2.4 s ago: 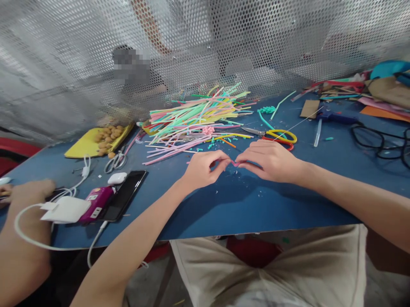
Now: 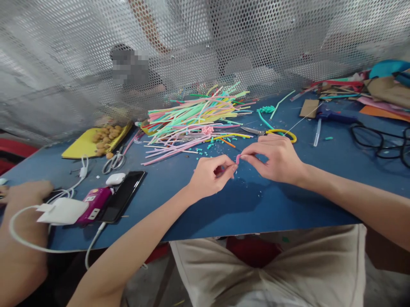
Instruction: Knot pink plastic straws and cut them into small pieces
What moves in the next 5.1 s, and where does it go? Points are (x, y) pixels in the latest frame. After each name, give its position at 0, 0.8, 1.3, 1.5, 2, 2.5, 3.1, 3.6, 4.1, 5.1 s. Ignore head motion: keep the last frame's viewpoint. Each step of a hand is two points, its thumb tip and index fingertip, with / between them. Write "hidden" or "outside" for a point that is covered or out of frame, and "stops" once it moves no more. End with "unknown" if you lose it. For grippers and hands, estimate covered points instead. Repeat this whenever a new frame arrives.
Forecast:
pink straw with thin wire core: (238, 159) (237, 156) (238, 166) (238, 159) (237, 164) (237, 157) (236, 163) (229, 153) (223, 150) (209, 146)
left hand: (237, 168)/(233, 175) (236, 166)/(234, 171) (233, 166)/(231, 172) (237, 167)/(234, 176) (235, 164)/(236, 165) (232, 164)/(233, 167) (233, 164)/(236, 163) (228, 158)/(225, 151) (232, 154)/(235, 156) (222, 146)/(223, 149)
right hand: (245, 158)/(243, 159) (247, 156)/(245, 156) (247, 164)/(245, 165) (247, 158)/(246, 158) (244, 165)/(242, 165) (247, 155)/(245, 155) (245, 165)/(241, 164) (247, 153)/(245, 153) (245, 157)/(240, 155) (245, 151)/(240, 148)

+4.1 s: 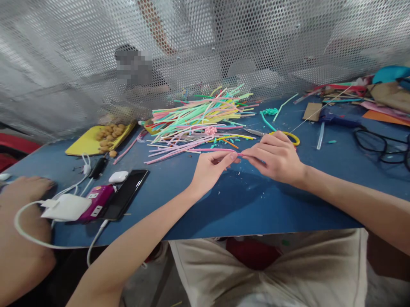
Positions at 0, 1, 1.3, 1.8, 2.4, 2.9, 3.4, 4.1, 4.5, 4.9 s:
pink straw with thin wire core: (227, 151) (214, 146) (217, 162) (211, 163) (208, 152) (208, 148) (208, 145) (133, 121) (176, 126) (217, 140)
left hand: (237, 155)/(239, 157) (227, 146)/(227, 150) (231, 163)/(239, 158) (234, 167)/(239, 163) (233, 155)/(233, 154) (230, 154)/(228, 154) (229, 155)/(229, 155) (152, 125)/(159, 127) (190, 144)/(192, 141) (212, 146)/(215, 144)
right hand: (249, 158)/(243, 156) (249, 152)/(244, 149) (250, 155)/(244, 155) (248, 163)/(239, 160) (248, 163)/(238, 157) (251, 160)/(237, 155) (250, 164)/(237, 160) (256, 149)/(248, 137) (267, 140)/(265, 127) (272, 142)/(278, 138)

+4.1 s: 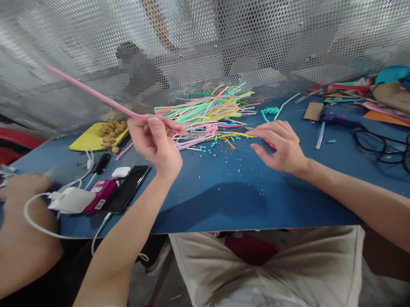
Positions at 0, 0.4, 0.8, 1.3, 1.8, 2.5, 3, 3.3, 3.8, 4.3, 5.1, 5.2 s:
pink straw with thin wire core: (138, 117) (178, 123) (218, 137) (213, 126) (216, 128) (229, 136) (226, 147) (225, 145) (232, 151) (241, 158) (242, 163) (242, 164)
red and yellow handled scissors: (270, 139) (268, 134) (271, 136) (266, 134) (253, 149) (246, 156) (248, 161) (249, 152) (257, 138) stops
left hand: (156, 120)/(162, 123) (191, 140)/(194, 137) (213, 143)/(216, 141) (207, 138)/(210, 137) (210, 138)/(212, 136) (220, 148)/(224, 145) (222, 151)/(225, 150) (224, 149)/(225, 147) (228, 155)/(231, 153) (232, 163)/(237, 160) (234, 165)/(240, 162) (234, 164)/(239, 162)
right hand: (256, 146)/(248, 135) (267, 138)/(266, 126) (272, 141)/(278, 137) (263, 141)/(276, 144) (244, 163)/(255, 156) (240, 173)/(250, 167) (247, 173)/(257, 172) (243, 162)/(258, 164) (260, 135)/(259, 132) (248, 165)/(242, 162) (245, 165)/(245, 165) (244, 166)/(244, 165)

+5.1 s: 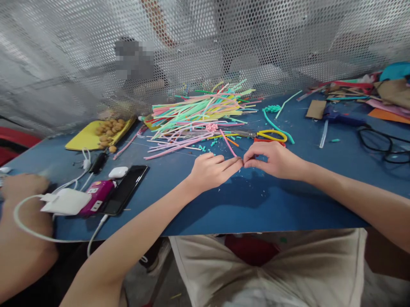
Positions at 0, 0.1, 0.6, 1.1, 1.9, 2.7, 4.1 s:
pink straw with thin wire core: (243, 164) (243, 164) (241, 155) (243, 160) (242, 158) (244, 153) (238, 147)
left hand: (235, 165)/(240, 162) (234, 165)/(240, 163) (238, 160)/(236, 159) (240, 163)/(238, 162) (237, 162)/(235, 158) (237, 158)/(236, 155) (231, 157)/(230, 149)
right hand: (246, 166)/(246, 166) (246, 166)/(245, 166) (249, 158)/(246, 154) (250, 161)/(243, 161) (247, 160)/(242, 155) (252, 152)/(251, 152) (252, 147)/(247, 145)

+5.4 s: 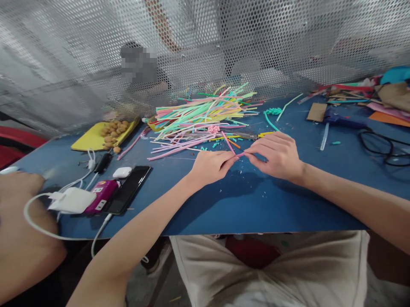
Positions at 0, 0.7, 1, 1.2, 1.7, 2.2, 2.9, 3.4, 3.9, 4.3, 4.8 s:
pink straw with thin wire core: (240, 155) (239, 164) (241, 162) (242, 164) (242, 162) (238, 158) (237, 150) (242, 153) (242, 154) (241, 152) (241, 147)
left hand: (236, 159)/(233, 160) (237, 165)/(235, 165) (237, 164)/(234, 164) (239, 166)/(236, 166) (240, 165)/(237, 163) (234, 160)/(232, 160) (228, 155)/(228, 155) (235, 157)/(238, 154) (235, 159)/(240, 156) (234, 157)/(237, 154) (230, 154)/(231, 153)
right hand: (249, 156)/(247, 155) (246, 167)/(243, 168) (246, 166)/(240, 163) (248, 168)/(241, 165) (250, 166)/(243, 166) (242, 161)/(240, 159) (248, 152)/(248, 150) (249, 156)/(249, 153) (247, 156)/(244, 155) (248, 151)/(247, 152) (254, 143)/(249, 142)

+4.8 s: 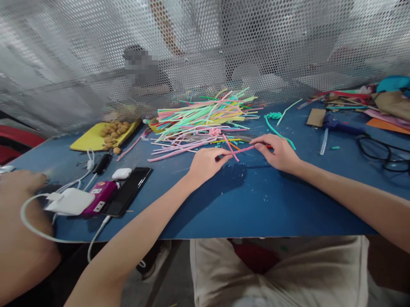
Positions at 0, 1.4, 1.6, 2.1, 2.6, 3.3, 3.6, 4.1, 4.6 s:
pink straw with thin wire core: (242, 150) (246, 147) (246, 144) (237, 132) (242, 143) (241, 139) (237, 132) (245, 147) (246, 139)
short pink straw piece: (231, 148) (231, 148) (231, 148) (231, 148) (230, 148) (239, 147) (241, 146) (243, 158) (243, 158)
left hand: (232, 157)/(232, 156) (225, 161)/(225, 165) (223, 159)/(222, 166) (226, 159)/(227, 166) (237, 170)/(235, 178) (237, 172)/(234, 177) (227, 159)/(220, 165) (220, 166)/(216, 165) (221, 157)/(220, 151)
right hand: (256, 147)/(251, 146) (260, 140)/(256, 134) (270, 131)/(262, 131) (255, 150)/(250, 151) (242, 177)/(233, 162) (249, 164)/(242, 156) (251, 159)/(247, 157) (259, 147)/(252, 149) (262, 138)/(264, 135)

